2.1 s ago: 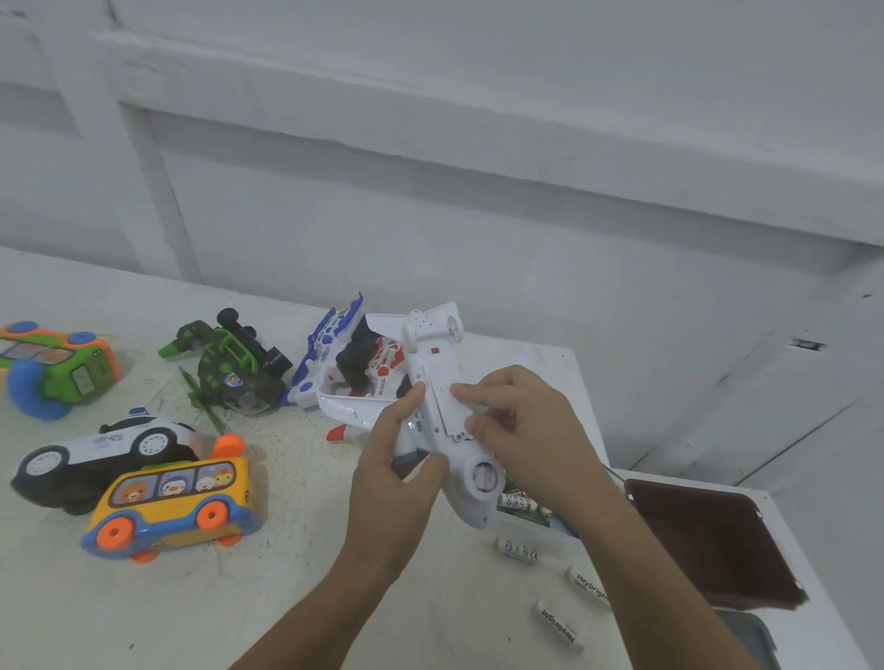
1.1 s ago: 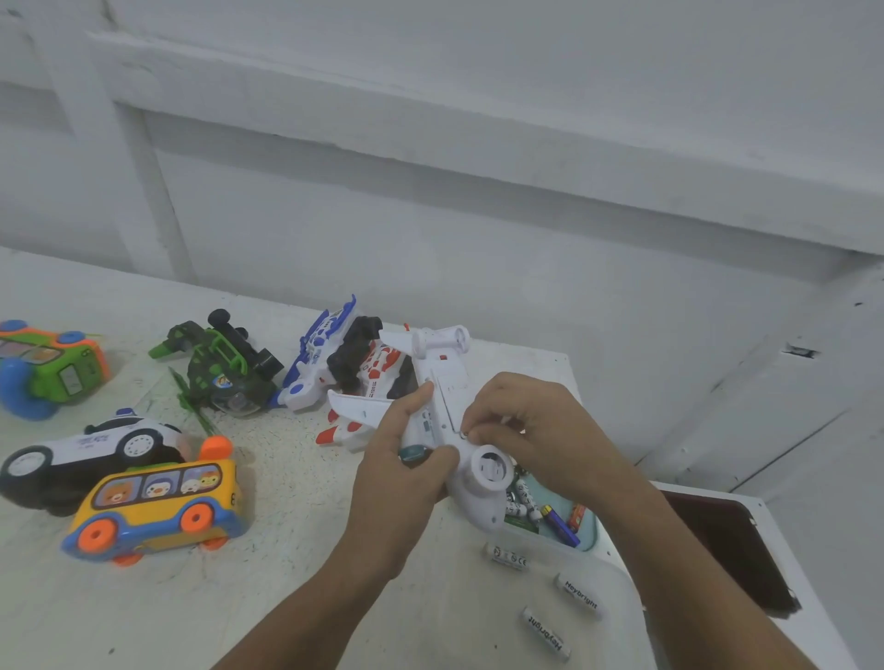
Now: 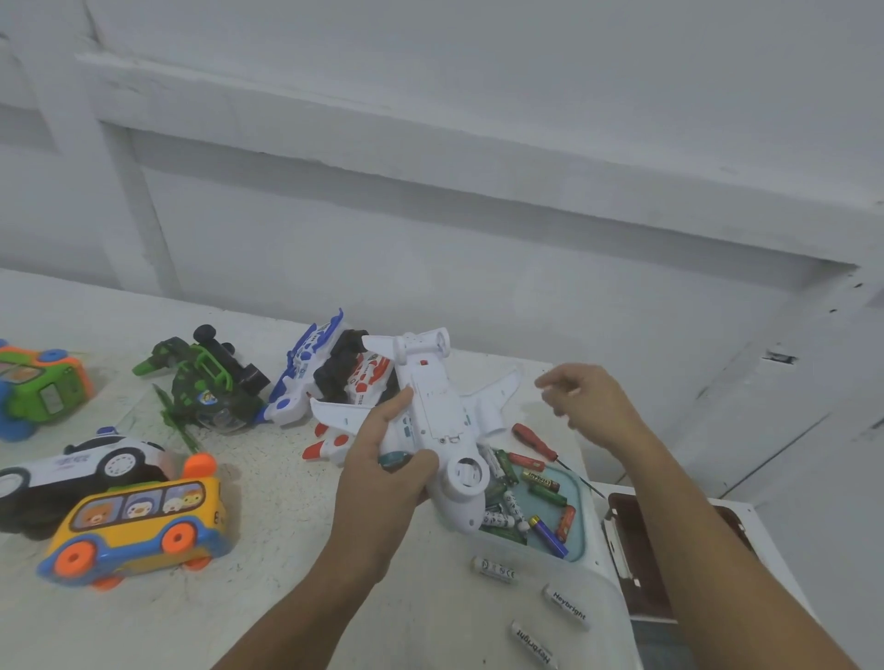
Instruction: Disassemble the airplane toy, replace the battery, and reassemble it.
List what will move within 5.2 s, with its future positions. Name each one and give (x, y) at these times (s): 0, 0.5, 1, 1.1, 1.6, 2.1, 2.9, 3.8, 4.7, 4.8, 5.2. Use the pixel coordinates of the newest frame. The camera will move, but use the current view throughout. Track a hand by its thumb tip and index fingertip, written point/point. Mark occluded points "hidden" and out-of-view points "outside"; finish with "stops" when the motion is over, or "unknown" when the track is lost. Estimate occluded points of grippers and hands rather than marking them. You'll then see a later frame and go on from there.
white and blue toy airplane: (437, 419) (444, 422) (445, 423) (443, 425) (437, 426) (440, 426) (445, 428) (431, 416) (450, 410) (450, 411) (456, 414)
red-handled screwdriver: (544, 449) (553, 407) (512, 339) (501, 346) (489, 362) (483, 377) (492, 384) (579, 367) (590, 524) stops
left hand: (427, 454)/(412, 391) (432, 459)/(422, 395) (439, 452)/(423, 392) (438, 452)/(422, 394) (433, 449)/(415, 391) (437, 454)/(418, 393) (446, 458)/(424, 397) (421, 446)/(406, 386) (438, 440)/(423, 382) (439, 441)/(424, 383) (444, 445)/(429, 386)
right hand: (546, 392)/(535, 384) (550, 403)/(560, 411) (503, 338)/(520, 282) (492, 346)/(507, 285) (478, 364)/(494, 310) (456, 374)/(459, 333) (477, 379)/(486, 357) (589, 355)/(598, 372) (587, 518)/(588, 514) (584, 517)/(584, 511) (586, 507)/(589, 505)

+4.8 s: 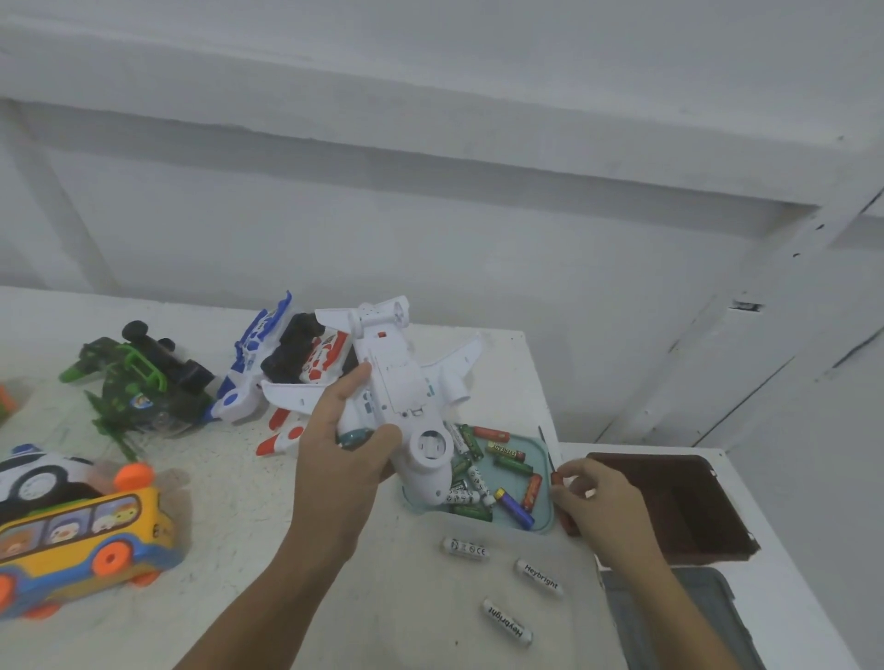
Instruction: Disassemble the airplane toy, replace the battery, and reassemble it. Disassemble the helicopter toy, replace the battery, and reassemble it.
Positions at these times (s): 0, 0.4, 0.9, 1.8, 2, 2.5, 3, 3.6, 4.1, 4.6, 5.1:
white and blue toy airplane: (402, 394) (409, 396) (417, 400) (438, 360) (462, 349) (497, 323) (486, 335) (480, 353) (482, 350) (483, 341) (483, 341)
left hand: (393, 426)/(371, 367) (399, 430)/(377, 369) (405, 434)/(388, 370) (406, 404)/(418, 363) (429, 372)/(430, 344) (459, 324)/(445, 296) (453, 330)/(444, 302) (448, 350)/(442, 332) (455, 347)/(440, 322) (319, 390)/(309, 372) (329, 407)/(316, 393)
right hand: (555, 485)/(554, 480) (556, 476)/(559, 473) (551, 430)/(545, 426) (452, 356)/(459, 351) (472, 349)/(479, 342) (520, 327)/(503, 312) (504, 329)/(501, 324) (491, 355)/(490, 352) (505, 335)/(548, 309) (358, 366)/(363, 342) (351, 385)/(372, 343)

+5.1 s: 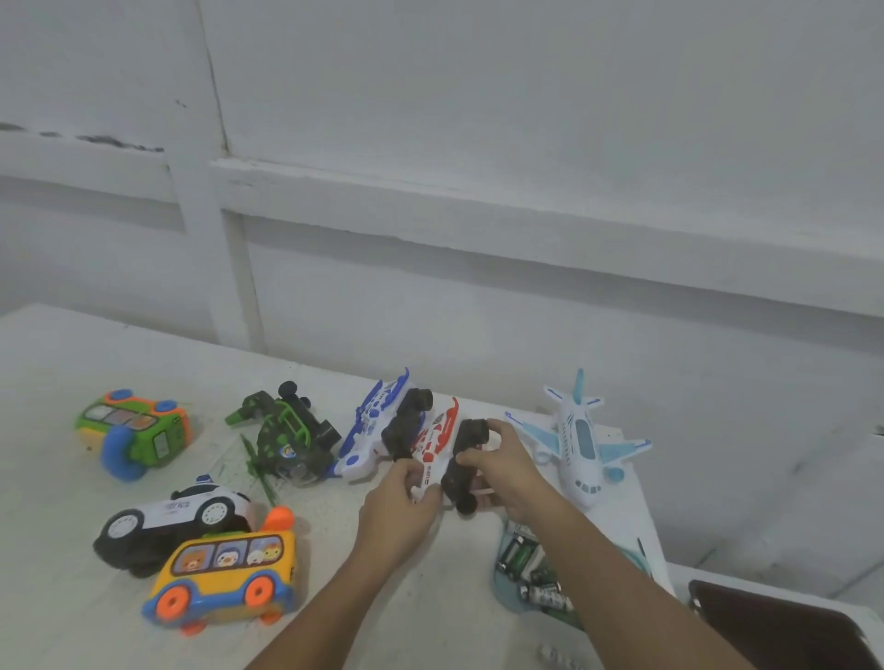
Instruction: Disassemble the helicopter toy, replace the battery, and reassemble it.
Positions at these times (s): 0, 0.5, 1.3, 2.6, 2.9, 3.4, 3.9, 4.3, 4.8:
red-handled screwdriver: hidden hidden (668, 625) (510, 456) (479, 451) (459, 449) (435, 454) (444, 470) (434, 453)
red and white toy helicopter: (442, 456) (457, 497) (449, 513) (437, 515) stops
black helicopter battery cover: hidden (473, 486) (457, 498) (437, 495) stops
left hand: (439, 482)/(427, 466) (444, 459)/(438, 437) (425, 497)/(418, 465) (410, 509)/(426, 471) (411, 503)/(421, 468) (405, 504)/(416, 467) (409, 508)/(418, 469) stops
right hand: (458, 464)/(478, 425) (461, 479)/(487, 421) (647, 557)/(651, 548) (498, 448)/(496, 418) (468, 449)/(462, 424) (450, 448)/(448, 416) (427, 456)/(429, 425) (427, 451)/(409, 451) (455, 457)/(436, 414)

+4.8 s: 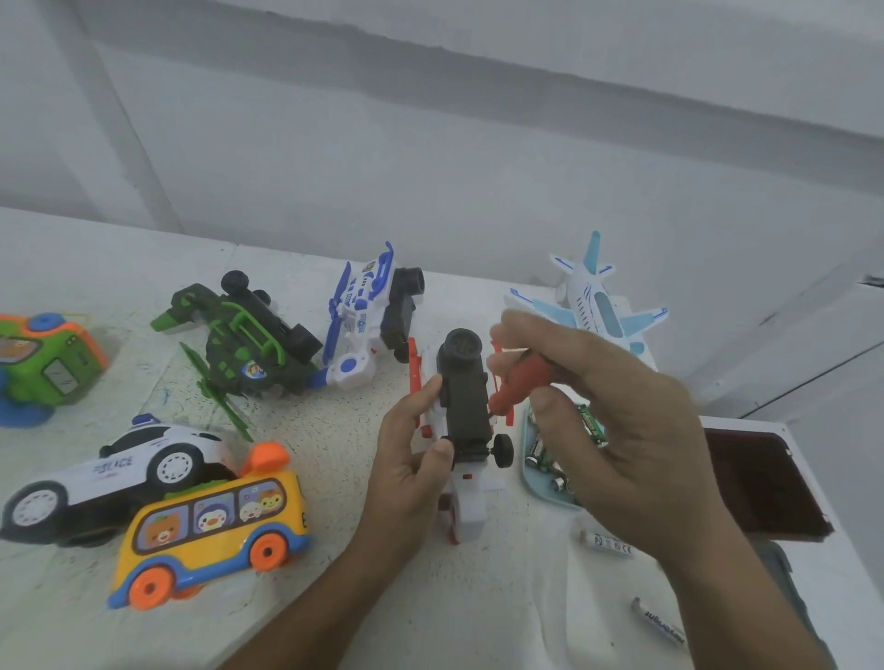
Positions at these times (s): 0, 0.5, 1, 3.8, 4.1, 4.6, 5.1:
red-handled screwdriver: (518, 383) (520, 383) (520, 385) hidden (618, 319) (616, 313) (589, 316)
black helicopter battery cover: (467, 409) (466, 409) (466, 409) hidden (472, 353) stops
right hand: (541, 382)/(507, 321) (543, 378)/(499, 319) (517, 394)/(495, 333) unknown

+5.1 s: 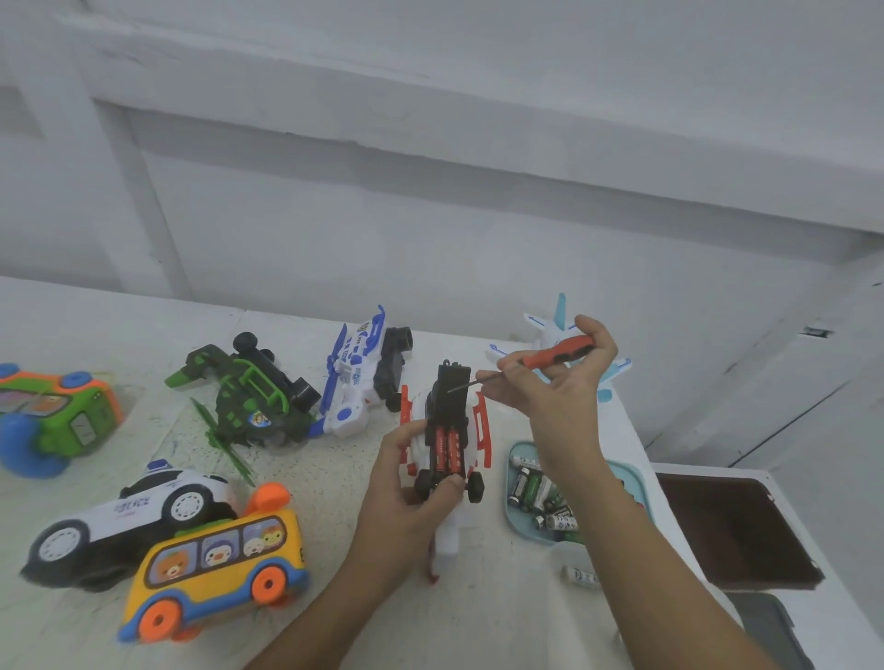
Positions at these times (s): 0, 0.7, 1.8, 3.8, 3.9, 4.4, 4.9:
red-handled screwdriver: (541, 359) (561, 354) (516, 460) hidden (535, 372) outside outside
red and white toy helicopter: (446, 453) (442, 442) (435, 420) (467, 439) (476, 451) (601, 486) (682, 544)
black helicopter battery cover: (452, 391) (484, 378) (486, 354) (491, 479) (500, 492) (633, 545) (717, 613)
red AA battery: (441, 450) (457, 437) (557, 448) (531, 447) (548, 469) outside outside
red AA battery: (454, 450) (452, 435) (447, 417) (456, 423) (467, 436) (592, 471) (675, 526)
left hand: (456, 479)/(436, 429) (428, 434)/(443, 400) (423, 431)/(448, 384) (457, 458)/(436, 390) (466, 469)/(446, 398) (580, 502)/(574, 422) (659, 567)/(655, 478)
right hand: (507, 362)/(561, 313) (533, 361)/(542, 307) (498, 332)/(468, 345) (486, 409)/(479, 398) (521, 379)/(525, 343) (709, 408)/outside (834, 470)/outside

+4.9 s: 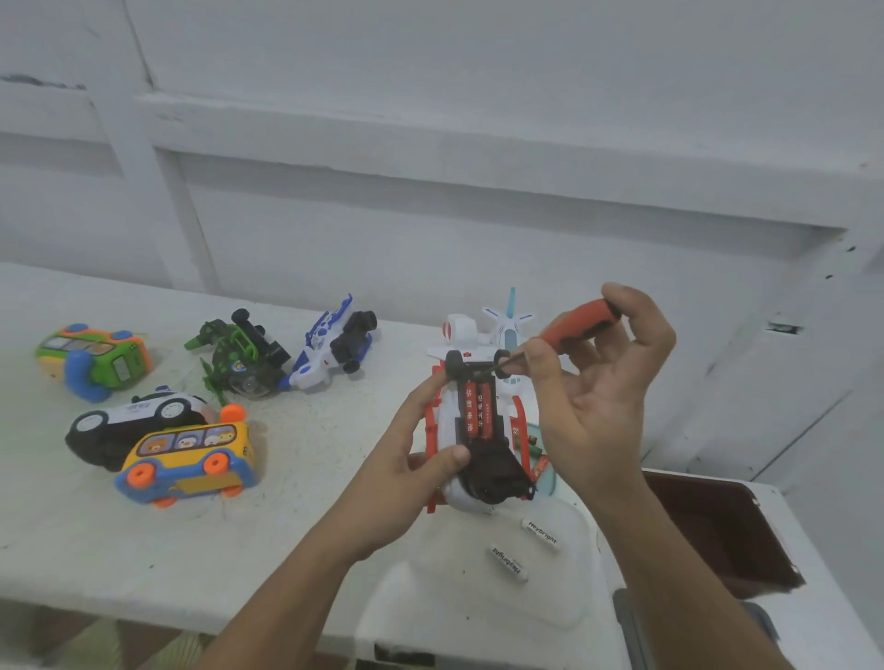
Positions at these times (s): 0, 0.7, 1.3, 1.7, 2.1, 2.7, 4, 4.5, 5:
red-handled screwdriver: (564, 333) (645, 377) (606, 426) (609, 425) (590, 484) (580, 539) (594, 423) (598, 396) (620, 392)
red and white toy helicopter: (477, 421) (489, 452) (488, 470) (480, 466) (477, 462) (475, 456) (479, 471) (482, 471) (488, 471)
black helicopter battery cover: (496, 471) (513, 506) (513, 542) (507, 531) (504, 515) (498, 498) (504, 523) (506, 525) (511, 521)
red AA battery: (486, 409) (534, 481) (537, 518) (546, 572) stops
red AA battery: (472, 409) (499, 433) (508, 462) (495, 462) (490, 452) (489, 447) (547, 577) stops
red AA battery: hidden hidden hidden hidden (480, 450) (475, 444) (478, 459) (484, 458) (507, 485)
left hand: (462, 440)/(455, 371) (487, 468)/(475, 395) (483, 487)/(488, 425) (472, 482)/(473, 418) (465, 479)/(465, 408) (469, 464)/(458, 400) (468, 481)/(464, 417) (473, 476)/(468, 415) (477, 472)/(466, 414)
right hand: (533, 342)/(600, 286) (608, 374)/(652, 311) (563, 426)/(610, 378) (575, 420)/(620, 370) (549, 473)/(611, 441) (561, 518)/(552, 507) (555, 416)/(610, 386) (556, 388)/(603, 346) (581, 382)/(630, 336)

